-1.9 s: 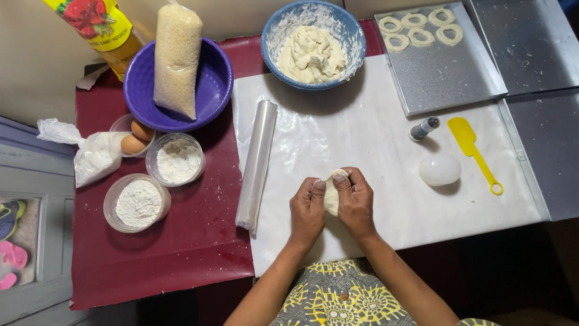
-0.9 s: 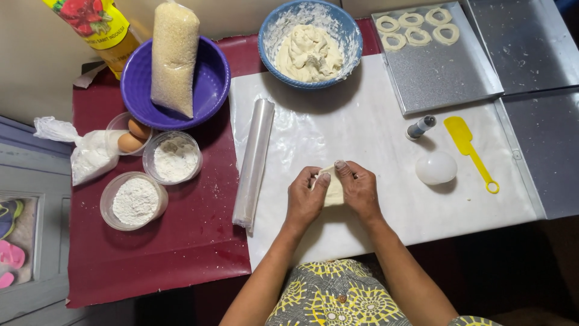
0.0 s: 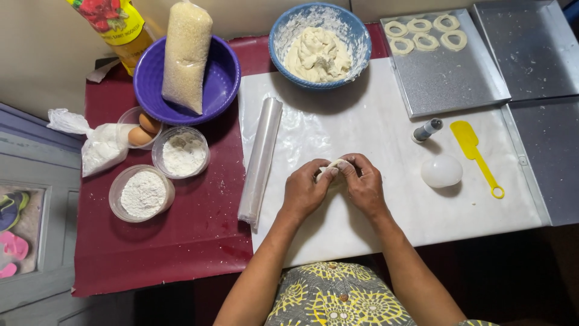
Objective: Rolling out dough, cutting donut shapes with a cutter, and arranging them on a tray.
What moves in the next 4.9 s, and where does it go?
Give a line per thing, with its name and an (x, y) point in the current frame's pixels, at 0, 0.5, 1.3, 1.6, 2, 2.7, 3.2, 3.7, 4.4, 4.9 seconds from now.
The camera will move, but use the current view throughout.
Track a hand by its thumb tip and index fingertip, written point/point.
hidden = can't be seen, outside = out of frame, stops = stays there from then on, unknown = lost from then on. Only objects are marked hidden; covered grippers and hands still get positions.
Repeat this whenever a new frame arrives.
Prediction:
small piece of dough: (334, 168) (332, 176) (331, 174) (330, 178) (327, 183) stops
plastic-wrapped rolling pin: (260, 161) (260, 161) (260, 161) (260, 161) (260, 161) (325, 172) (319, 171) (317, 190) (317, 187) (317, 171)
left hand: (328, 168)/(326, 161) (324, 161)/(320, 167) (325, 195)/(322, 168) (333, 204)/(328, 175) (288, 187)/(268, 158) (298, 186)/(303, 162) (307, 148)/(294, 129) (312, 188)/(292, 159) (311, 179)/(295, 151) (306, 144)/(289, 131)
right hand: (342, 162)/(338, 162) (338, 161)/(339, 163) (329, 201)/(333, 175) (337, 195)/(339, 170) (344, 176)/(349, 157) (352, 152)/(346, 143) (323, 140)/(334, 115) (321, 181)/(344, 145) (324, 172)/(339, 140) (323, 142)/(338, 143)

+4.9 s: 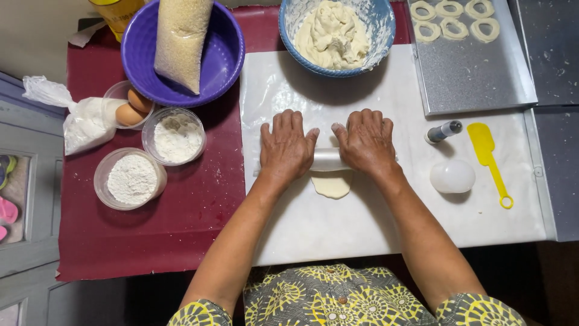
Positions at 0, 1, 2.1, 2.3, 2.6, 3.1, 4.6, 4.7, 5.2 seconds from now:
plastic-wrapped rolling pin: (327, 159) (332, 142) (345, 180) (352, 176) (356, 169) (364, 152) (338, 182) (339, 173) (346, 150)
left hand: (317, 130)/(298, 114) (304, 160)/(312, 135) (332, 170)/(343, 139) (348, 152)/(355, 124) (360, 134)/(343, 122) (370, 108)/(348, 117) (324, 171)/(318, 137) (327, 155)/(321, 124) (336, 110)/(325, 108)
right hand: (335, 128)/(350, 130) (354, 157)/(355, 128) (333, 219)/(368, 183) (347, 202)/(381, 168) (363, 182)/(388, 157) (385, 149)/(393, 155) (356, 185)/(380, 156) (359, 171)/(379, 145) (367, 125)/(382, 127)

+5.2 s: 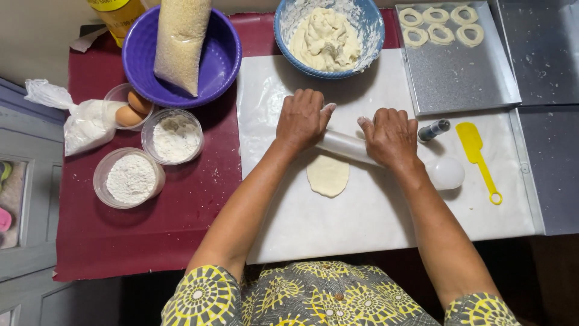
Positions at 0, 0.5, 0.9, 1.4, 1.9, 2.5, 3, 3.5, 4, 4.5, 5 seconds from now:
plastic-wrapped rolling pin: (342, 145) (339, 143) (326, 145) (327, 194) (315, 173) (306, 148) (311, 163) (322, 193) (329, 217) (315, 163) (320, 165)
left hand: (332, 107)/(321, 106) (323, 155)/(316, 135) (317, 167)/(303, 146) (325, 226)/(302, 198) (314, 182)/(284, 155) (283, 120)/(260, 101) (295, 146)/(265, 123) (312, 206)/(288, 177) (293, 226)/(296, 202) (314, 189)/(294, 172) (313, 171)/(285, 157)
right hand: (361, 122)/(376, 125) (359, 155)/(364, 133) (361, 151)/(346, 128) (349, 199)/(344, 164) (326, 162)/(325, 126) (312, 113)/(314, 79) (313, 135)/(326, 99) (332, 200)/(349, 158) (361, 226)/(355, 202) (345, 143)/(325, 128) (310, 133)/(304, 110)

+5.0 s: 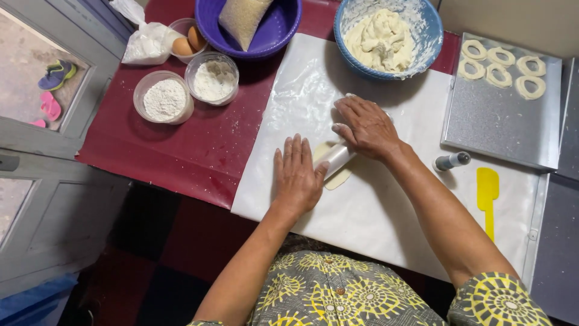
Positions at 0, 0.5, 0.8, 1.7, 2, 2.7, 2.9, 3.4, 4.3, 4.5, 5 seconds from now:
plastic-wrapped rolling pin: (334, 160) (353, 178) (370, 185) (334, 180) (334, 174) (352, 148) (353, 147) (339, 162) (334, 179) (349, 166) (366, 141)
left hand: (326, 163)/(305, 141) (358, 209)/(338, 172) (343, 228)/(358, 195) (292, 178)/(319, 155) (318, 182)/(322, 148) (351, 103)/(340, 94) (350, 101)/(340, 86) (327, 158)/(328, 125) (314, 181)/(328, 157) (340, 154)/(351, 126) (365, 123)/(354, 116)
right hand: (336, 126)/(339, 104) (365, 161)/(372, 126) (388, 192)/(395, 156) (356, 206)/(367, 174) (347, 191)/(377, 164) (379, 125)/(398, 117) (380, 126)/(403, 116) (355, 170)/(389, 148) (327, 221)/(359, 196) (345, 191)/(383, 169) (390, 127)/(411, 115)

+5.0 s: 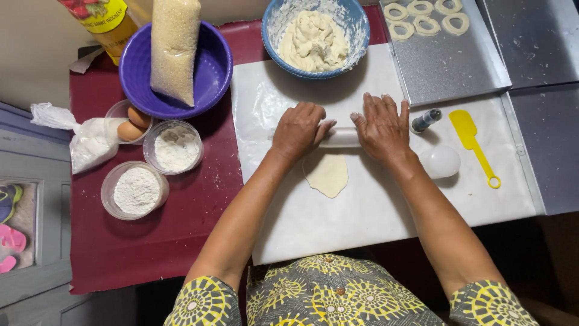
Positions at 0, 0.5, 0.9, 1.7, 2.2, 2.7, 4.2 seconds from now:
plastic-wrapped rolling pin: (338, 138) (322, 130) (266, 139) (249, 136) (245, 142) stops
translucent white cup cutter: (441, 162) (441, 162) (441, 162) (430, 160) (424, 163) (360, 161) (297, 167)
left hand: (331, 123)/(318, 120) (314, 150)/(307, 126) (268, 162)/(250, 139) (263, 159)/(232, 133) (284, 169)/(269, 143) (284, 177)/(276, 157) (286, 178)/(280, 159)
right hand: (354, 115)/(367, 95) (372, 116)/(372, 111) (387, 170)/(390, 174) (425, 161)/(441, 149) (414, 173)/(437, 143) (361, 175)/(372, 136) (324, 154)/(320, 138)

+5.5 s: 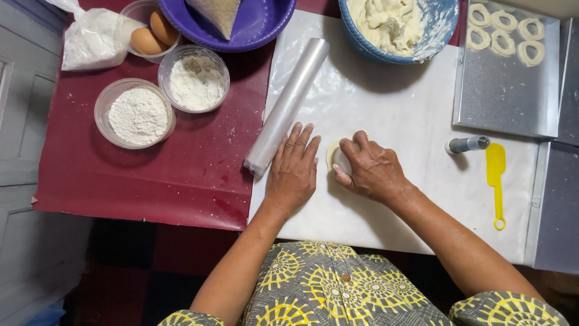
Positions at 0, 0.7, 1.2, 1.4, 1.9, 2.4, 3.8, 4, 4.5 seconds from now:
translucent white cup cutter: (346, 160) (347, 161) (347, 162) (349, 161) (348, 161) (348, 159) (448, 183) (462, 185) (460, 184)
right hand: (336, 170)/(346, 146) (341, 175)/(344, 151) (341, 175)/(348, 143) (354, 184)/(349, 143) (348, 181)/(354, 143) (348, 179)/(354, 141) (447, 200)/(450, 162) (455, 199)/(469, 165) (467, 152)/(481, 135)

